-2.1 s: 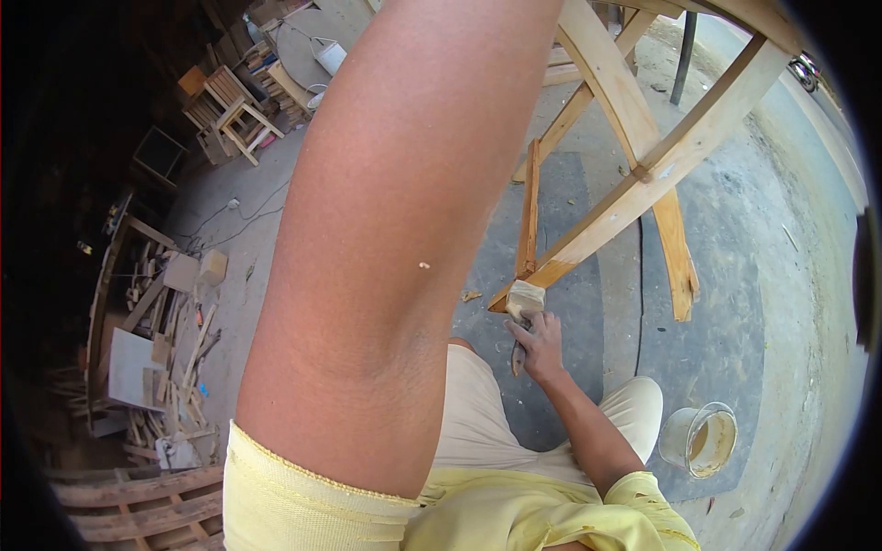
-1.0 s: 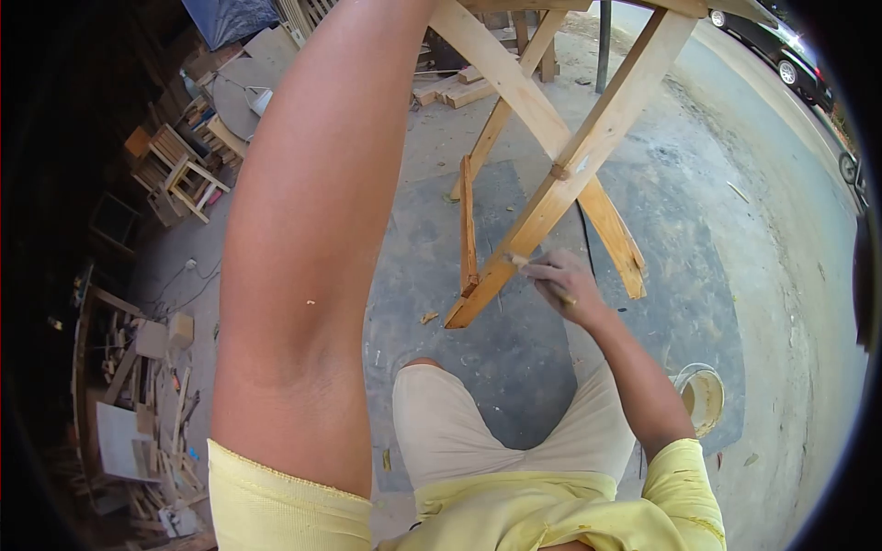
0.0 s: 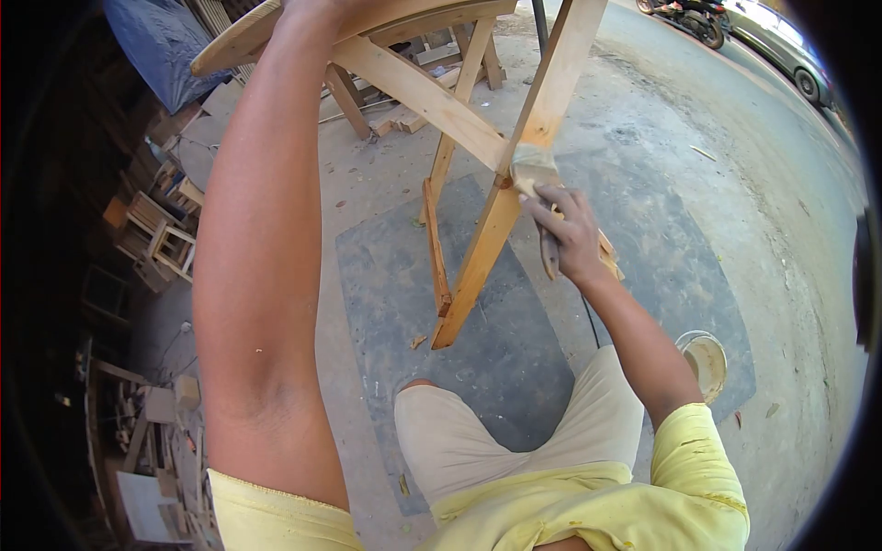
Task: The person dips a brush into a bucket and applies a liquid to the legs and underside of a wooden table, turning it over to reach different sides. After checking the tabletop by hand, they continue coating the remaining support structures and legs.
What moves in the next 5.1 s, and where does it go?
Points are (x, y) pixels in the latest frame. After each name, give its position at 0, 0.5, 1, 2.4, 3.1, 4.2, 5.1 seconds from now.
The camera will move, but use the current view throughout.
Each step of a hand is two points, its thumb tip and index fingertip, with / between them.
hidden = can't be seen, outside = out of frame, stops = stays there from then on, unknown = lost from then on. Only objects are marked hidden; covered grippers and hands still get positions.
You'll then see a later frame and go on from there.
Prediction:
paint brush: (540, 200) (582, 163) (612, 290) (561, 158) (577, 168) (657, 31) (648, 72)
wooden cross-legged table: (489, 135) (497, 125) (524, 132) (513, 115) (518, 112) (540, 101) (541, 110)
right hand: (544, 220)/(528, 199) (572, 173)/(567, 160) (583, 402)/(610, 389) (567, 178)/(551, 159) (583, 172)/(568, 160) (659, 43)/(642, 26) (644, 75)/(638, 62)

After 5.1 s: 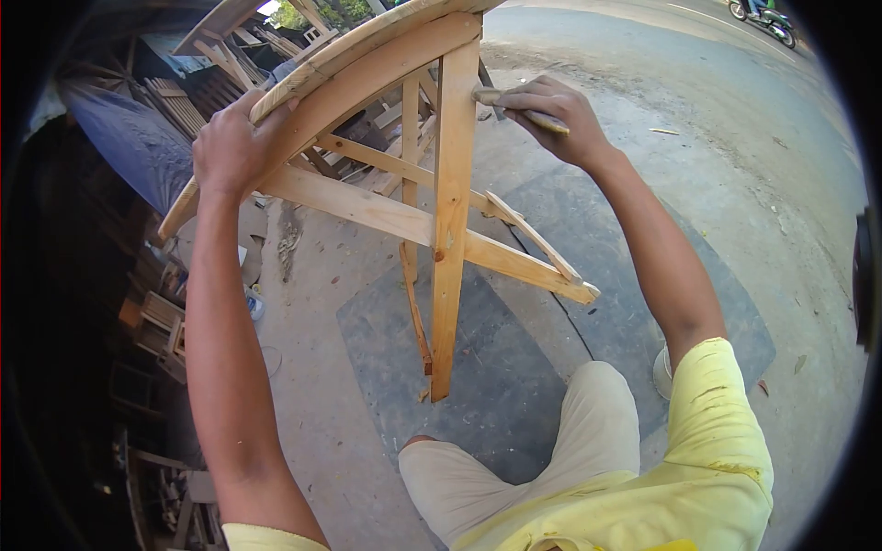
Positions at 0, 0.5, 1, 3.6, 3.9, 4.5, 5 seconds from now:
paint brush: (517, 107) (480, 193) (464, 231) hidden (360, 232) (359, 281) (371, 235)
wooden cross-legged table: (425, 190) (413, 193) (397, 213) hidden (371, 235) (377, 223) (384, 217)
left hand: (291, 100)/(269, 103) (290, 100)/(266, 100) (276, 110)/(267, 104) unknown
right hand: (514, 112)/(503, 102) (489, 204)/(467, 196) (470, 245)/(446, 231) unknown

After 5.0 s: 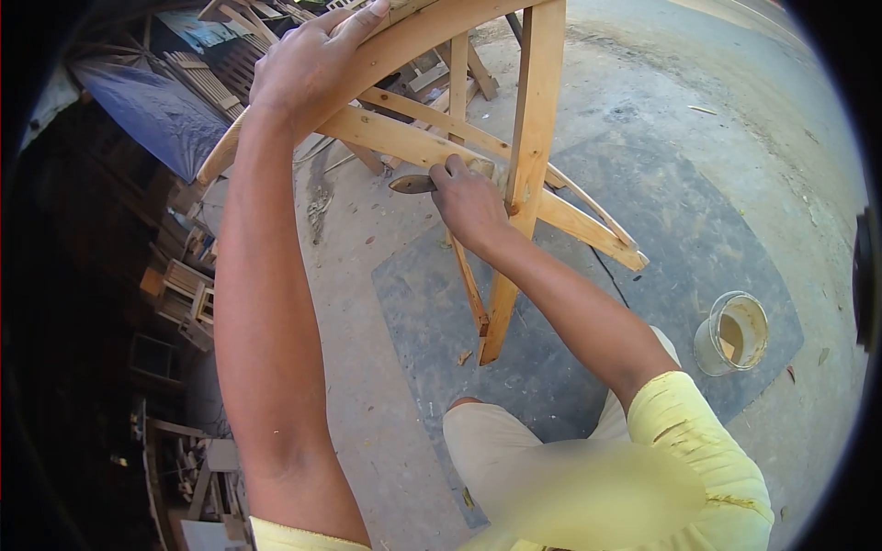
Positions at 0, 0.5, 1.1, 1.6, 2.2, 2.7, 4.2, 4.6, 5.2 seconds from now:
paint brush: (444, 178) (455, 250) (520, 221) (517, 151) (509, 59) (510, 189) hidden hidden (500, 132)
wooden cross-legged table: (489, 146) (444, 186) (455, 142) (451, 158) (438, 173) (433, 189) hidden hidden (503, 119)
left hand: outside/(358, 8) (369, 16)/(341, 31) (357, 24)/(341, 25) (347, 33)/(344, 29) (343, 39)/(336, 40) (346, 31)/(334, 48) unknown
right hand: (439, 192)/(444, 182) (473, 264)/(453, 265) (516, 217)/(501, 220) (493, 325)/(492, 325) (526, 83)/(514, 86) (525, 196)/(510, 195) unknown

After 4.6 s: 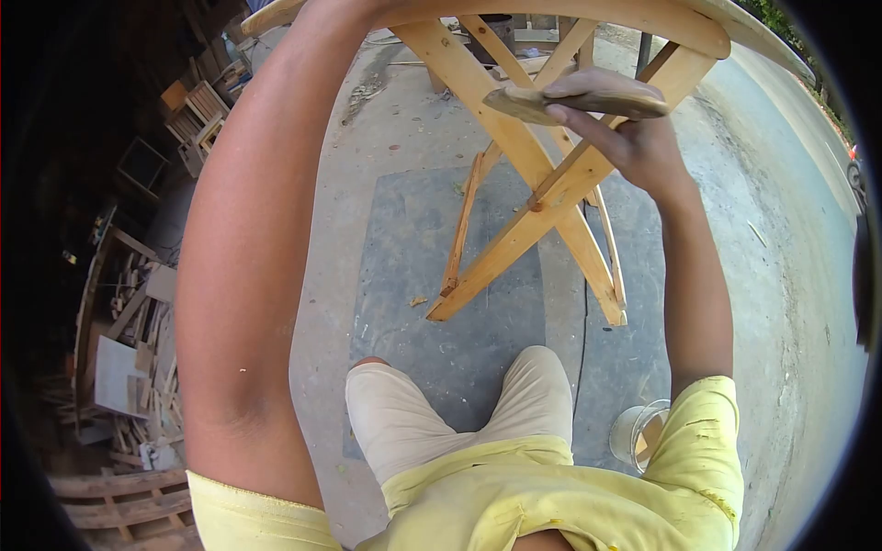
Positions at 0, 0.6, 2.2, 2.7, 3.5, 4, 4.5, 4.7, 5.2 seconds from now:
paint brush: hidden (571, 131) hidden (495, 51) (533, 79) (669, 143) (565, 141) (560, 151) (612, 197)
wooden cross-legged table: hidden (583, 126) hidden (564, 165) (542, 159) (561, 151) (587, 134) (584, 135) (590, 144)

